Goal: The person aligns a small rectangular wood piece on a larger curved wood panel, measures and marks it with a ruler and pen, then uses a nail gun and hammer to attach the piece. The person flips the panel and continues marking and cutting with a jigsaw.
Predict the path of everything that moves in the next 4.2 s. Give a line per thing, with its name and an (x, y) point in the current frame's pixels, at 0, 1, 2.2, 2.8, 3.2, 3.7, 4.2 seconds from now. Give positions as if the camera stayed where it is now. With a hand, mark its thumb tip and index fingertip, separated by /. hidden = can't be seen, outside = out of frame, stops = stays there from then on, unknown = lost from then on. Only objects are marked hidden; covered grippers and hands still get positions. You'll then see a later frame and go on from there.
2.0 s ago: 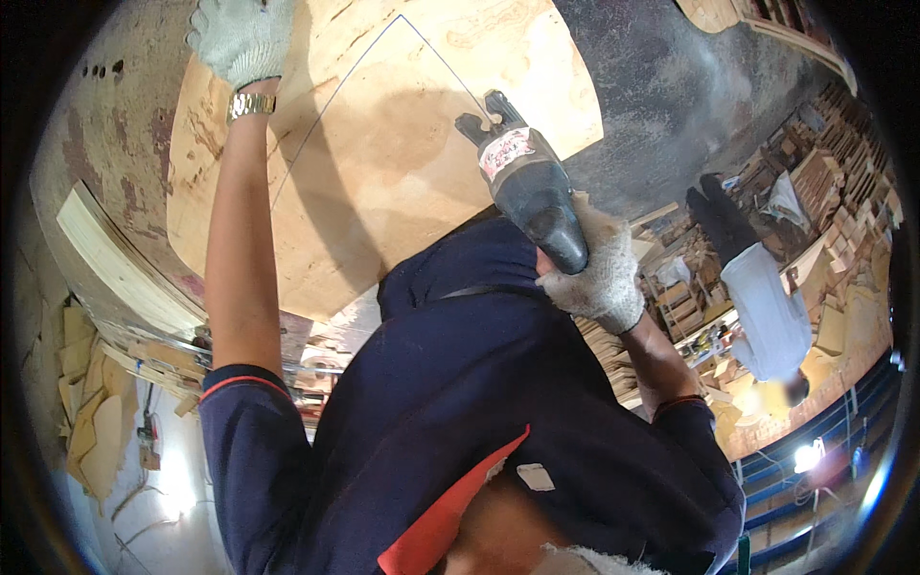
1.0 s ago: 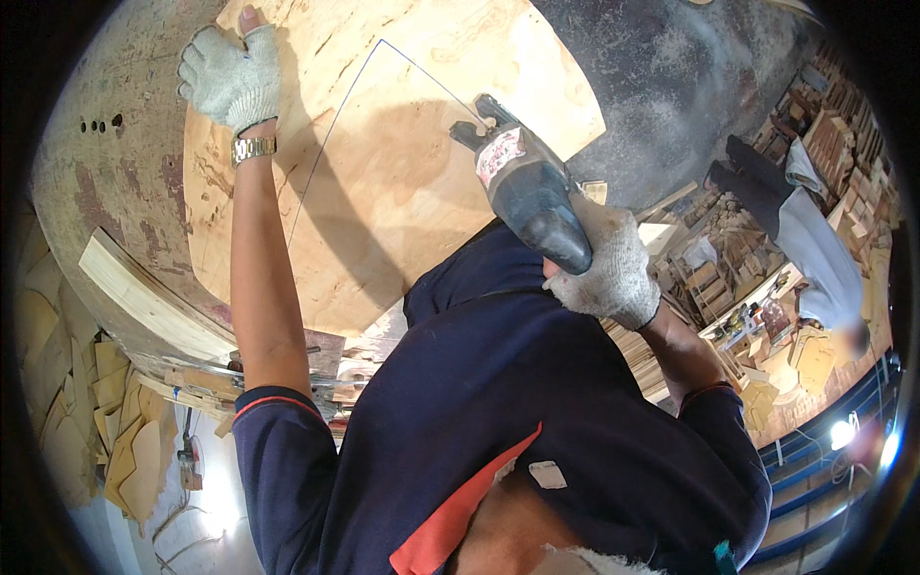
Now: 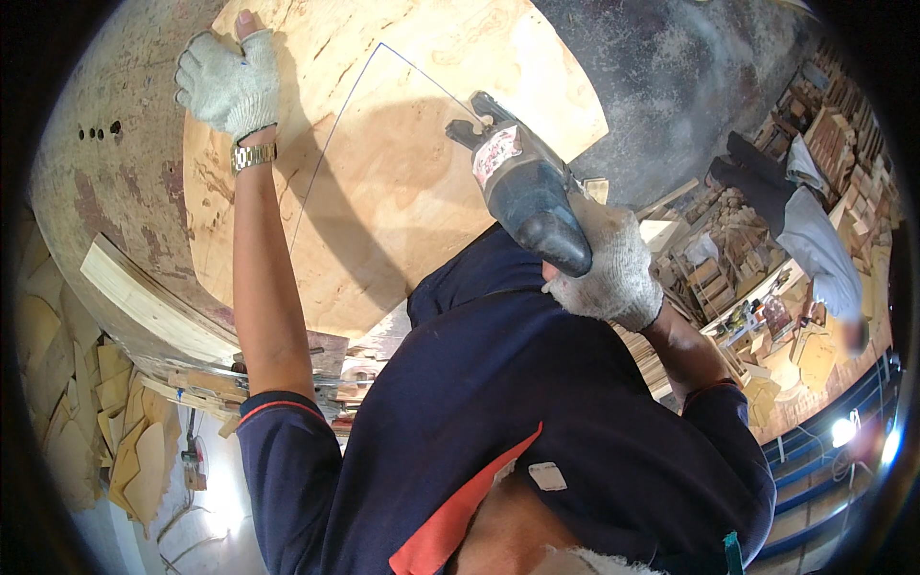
black jigsaw: (523, 183) (524, 177) (528, 207) (525, 207) (523, 205) (521, 203) (516, 200)
left hand: (258, 15)/(205, 32) (246, 15)/(203, 42) (289, 12)/(252, 34) (299, 13)/(238, 31) (298, 14)/(238, 31) (297, 13)/(240, 33) (286, 16)/(247, 40)
right hand: (548, 269)/(560, 216) (544, 264)/(559, 213) (548, 264)/(552, 244) (547, 267)/(556, 244) (537, 279)/(553, 233) (536, 276)/(552, 241) (540, 265)/(545, 238)

